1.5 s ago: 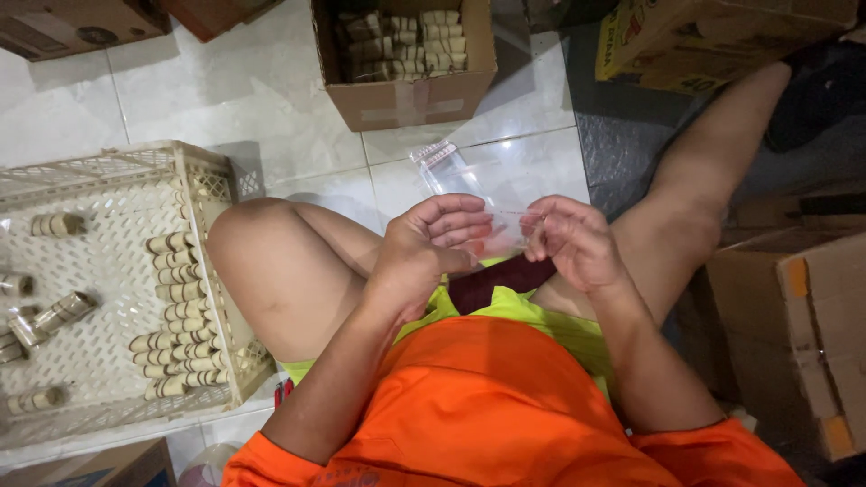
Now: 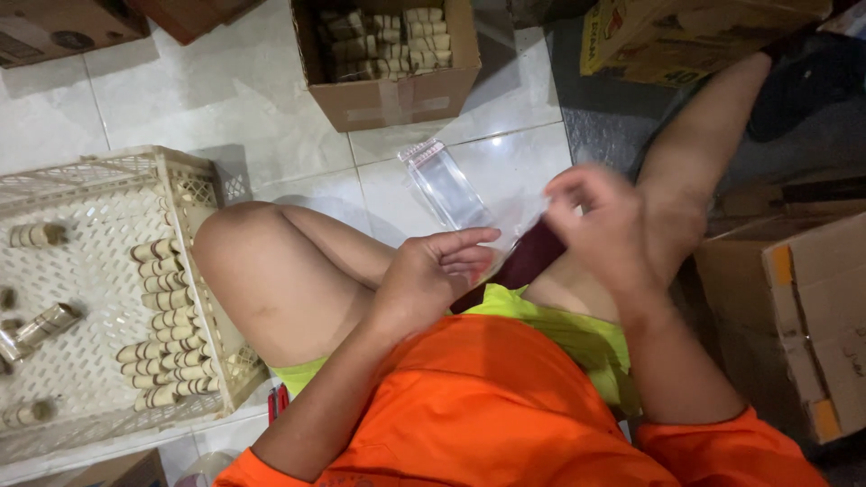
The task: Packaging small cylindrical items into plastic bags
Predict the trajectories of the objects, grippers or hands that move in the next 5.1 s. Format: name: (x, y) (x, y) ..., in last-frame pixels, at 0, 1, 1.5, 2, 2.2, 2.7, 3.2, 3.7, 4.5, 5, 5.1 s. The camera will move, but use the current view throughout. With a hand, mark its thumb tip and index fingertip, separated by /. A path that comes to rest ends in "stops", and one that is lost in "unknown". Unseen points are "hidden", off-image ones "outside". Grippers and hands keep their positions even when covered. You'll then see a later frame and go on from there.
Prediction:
stack of clear plastic bags: (490, 250) (496, 253) (505, 226) (450, 200) (419, 193) (314, 237) (276, 302) (253, 304) (229, 313) stops
clear plastic bag: hidden hidden hidden hidden hidden hidden hidden hidden outside (36, 426) (42, 419)
left hand: (466, 286)/(493, 229) (492, 286)/(511, 210) (472, 254)/(495, 171) (427, 226)/(419, 156) (398, 226)/(384, 155) (318, 242)/(286, 188) (251, 291)/(207, 275) (169, 308)/(177, 298) outside outside/(10, 416) (6, 425)/(19, 408)
right hand: (557, 191)/(552, 192) (508, 210)/(509, 206) (634, 83)/(625, 84) outside outside (530, 90)/(529, 52) (322, 291)/(326, 254) (313, 310)/(316, 265) (142, 249)/(120, 240) (109, 282)/(86, 271) (93, 280)/(70, 271)

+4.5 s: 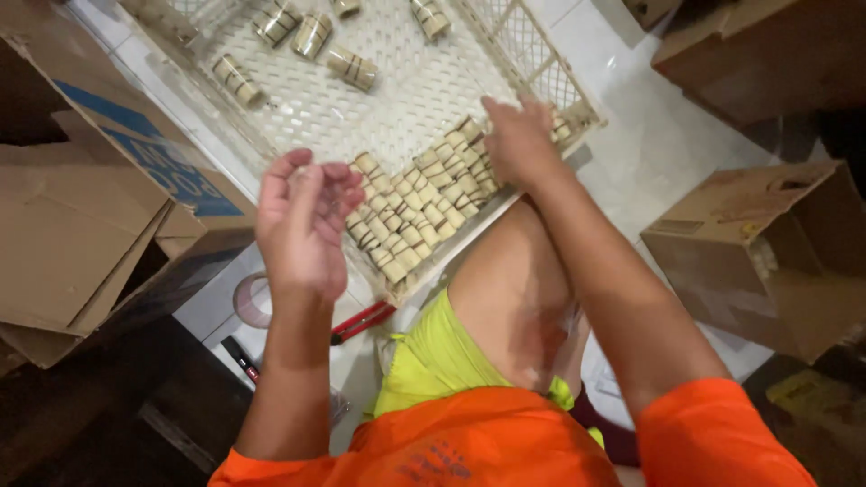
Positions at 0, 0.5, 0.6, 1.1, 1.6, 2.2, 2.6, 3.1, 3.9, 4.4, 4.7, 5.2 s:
clear plastic bag: (325, 196) (378, 201) (394, 208) (327, 218) (326, 212) (366, 221) (366, 231) (339, 219) (358, 228) (411, 253) (534, 301) (609, 368)
cream roll with brown stripes: hidden (478, 131) (491, 144) (435, 187) (420, 189) (573, 223) (480, 197) (445, 203) hidden hidden hidden hidden
cream roll with brown stripes: hidden hidden hidden hidden hidden hidden hidden hidden (417, 229) (476, 211) (645, 291) (676, 380)
left hand: (313, 170)/(304, 159) (363, 177)/(368, 167) (382, 185)/(387, 176) (306, 193)/(304, 186) (306, 187)/(305, 180) (349, 193)/(349, 183) (350, 204)/(352, 194) (320, 191)/(321, 182) (343, 202)/(343, 190) (396, 223)/(406, 202) (528, 269)/(548, 251) (621, 328)/(634, 324)
right hand: (494, 142)/(487, 114) (477, 148)/(474, 120) (501, 152)/(496, 125) (469, 165)/(465, 143) (439, 192)/(422, 182) (603, 221)/(569, 195) (473, 207)/(480, 183) (440, 202)/(443, 187) (413, 246)/(424, 218) (468, 235)/(465, 195) (617, 314)/(642, 254) (651, 380)/(691, 339)

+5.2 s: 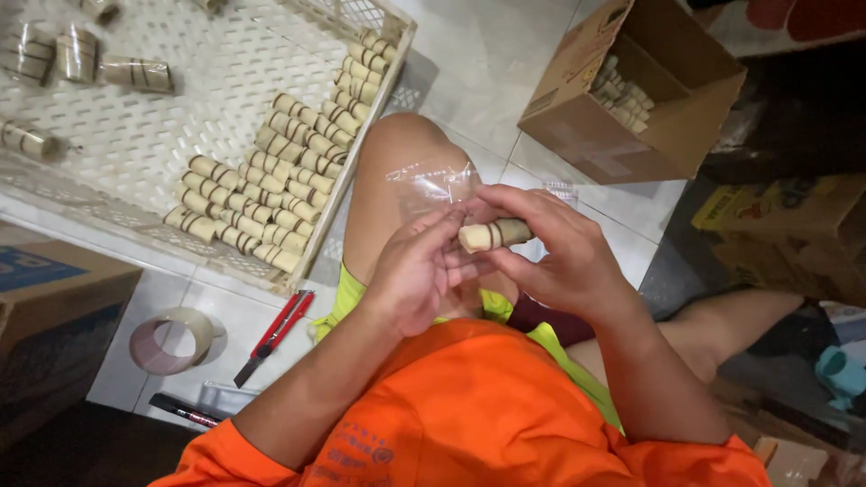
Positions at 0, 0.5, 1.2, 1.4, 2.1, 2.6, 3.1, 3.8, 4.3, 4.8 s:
stack of clear plastic bags: (433, 196) (433, 196) (433, 196) (433, 196) (433, 196) (433, 196) (433, 196) (433, 196) (426, 209) (422, 215)
clear plastic bag: (467, 254) (491, 268) (496, 265) (495, 265) (488, 259) (485, 259) (479, 262) (425, 222) hidden hidden
cream roll with brown stripes: (495, 234) (502, 248) (500, 252) (497, 259) (488, 259) (481, 260) (477, 264) (425, 222) hidden hidden
left hand: (457, 211)/(477, 203) (494, 235)/(499, 214) (500, 238)/(500, 230) (500, 243)/(501, 239) (511, 268)/(500, 243) (481, 255)/(479, 239) (483, 256)/(480, 241) (414, 219)/(424, 233) (339, 197)/(349, 180) (343, 208)/(340, 194)
right hand: (484, 246)/(483, 188) (511, 266)/(535, 181) (505, 283)/(518, 277) (513, 274)/(530, 277) (497, 270)/(506, 244) (500, 275)/(515, 278) (493, 265)/(498, 257) (455, 253)/(454, 220) (447, 261)/(470, 245) (381, 223)/(383, 188)

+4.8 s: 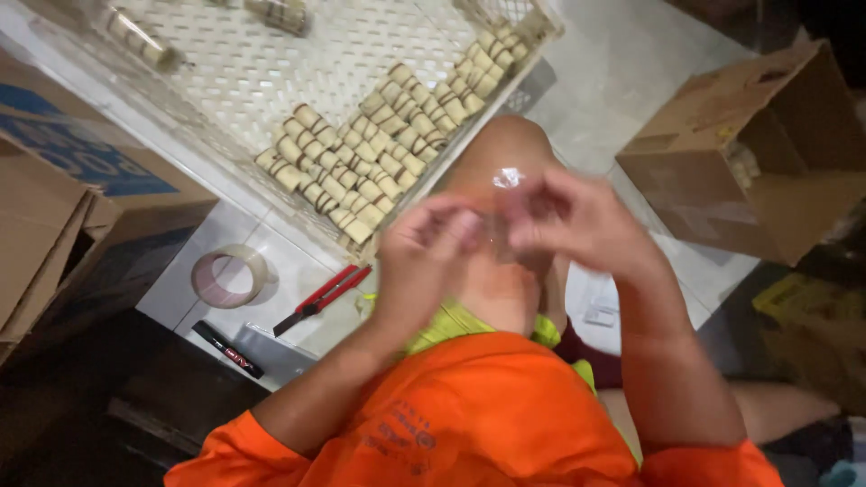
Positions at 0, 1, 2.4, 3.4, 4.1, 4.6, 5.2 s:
clear plastic bag: (498, 210) (379, 179) (467, 249) (549, 300) (574, 320) (593, 331) (597, 340)
cream roll with brown stripes: hidden (484, 101) (585, 318) (637, 314) (599, 326) (593, 328) (591, 345)
left hand: (471, 216)/(470, 199) (384, 160)/(377, 131) (473, 234)/(471, 211) (558, 279)/(566, 269) (570, 294)/(588, 284) (604, 333)/(596, 300) (607, 328)/(602, 317)
right hand: (496, 237)/(507, 203) (494, 111)/(491, 68) (603, 326)/(584, 279) (641, 325)/(667, 309) (593, 336)/(625, 325) (610, 358)/(638, 341) (615, 354)/(632, 359)

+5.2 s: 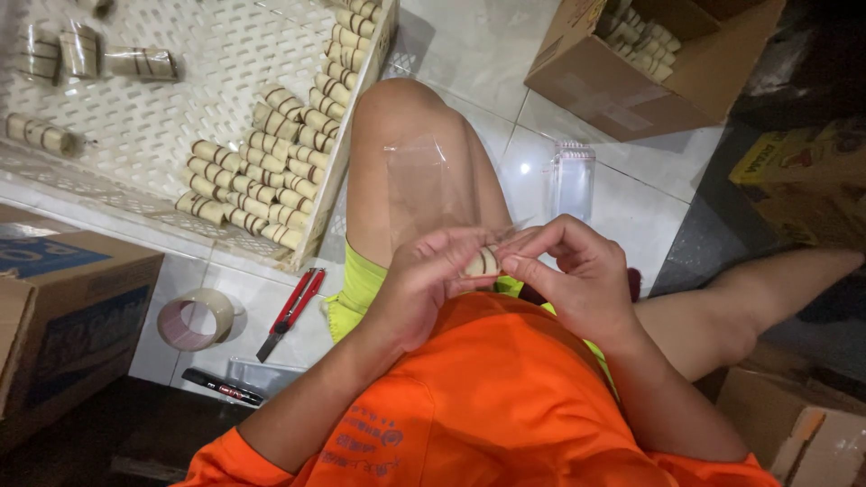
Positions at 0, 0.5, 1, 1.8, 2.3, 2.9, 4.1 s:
clear plastic bag: (484, 254) (474, 249) (470, 257) (467, 252) (475, 242) (403, 198) (87, 138)
cream roll with brown stripes: (480, 261) (474, 249) (467, 260) (465, 253) (475, 242) (403, 198) (87, 138)
left hand: (482, 238)/(495, 231) (498, 263)/(489, 233) (481, 253)/(476, 227) (468, 234)/(467, 217) (481, 265)/(466, 219) (353, 184)/(372, 205) (407, 211)/(397, 213)
right hand: (502, 262)/(520, 261) (491, 264)/(498, 238) (489, 242)/(490, 231) (477, 250)/(478, 236) (476, 248)/(491, 191) (430, 230)/(423, 199) (443, 205)/(461, 180)

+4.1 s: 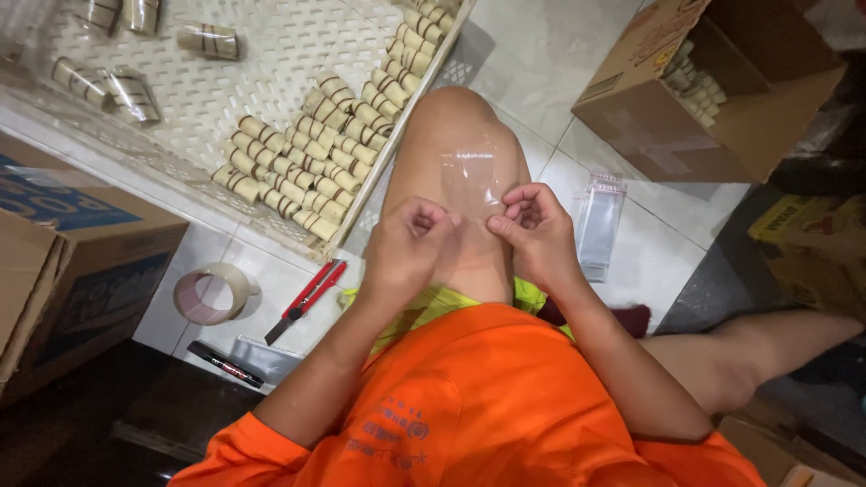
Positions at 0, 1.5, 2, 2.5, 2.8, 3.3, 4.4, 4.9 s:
clear plastic bag: (471, 189) (236, 159) (267, 134) (448, 186) (498, 238) (521, 276) (532, 270) (532, 275)
cream roll with brown stripes: hidden hidden (350, 31) (541, 177) (544, 247) (534, 268) (542, 279) (531, 273)
left hand: (458, 225)/(446, 224) (222, 152)/(221, 139) (244, 125)/(260, 113) (436, 178)/(457, 170) (490, 206)/(508, 201) (517, 229)/(529, 223) (533, 252)/(539, 240) (543, 272)/(539, 246)
right hand: (487, 222)/(508, 200) (311, 75)/(299, 42) (361, 39)/outside (530, 200)/(543, 157) (532, 261)/(548, 229) (531, 276)/(533, 260) (531, 291)/(541, 267) (538, 310)/(553, 300)

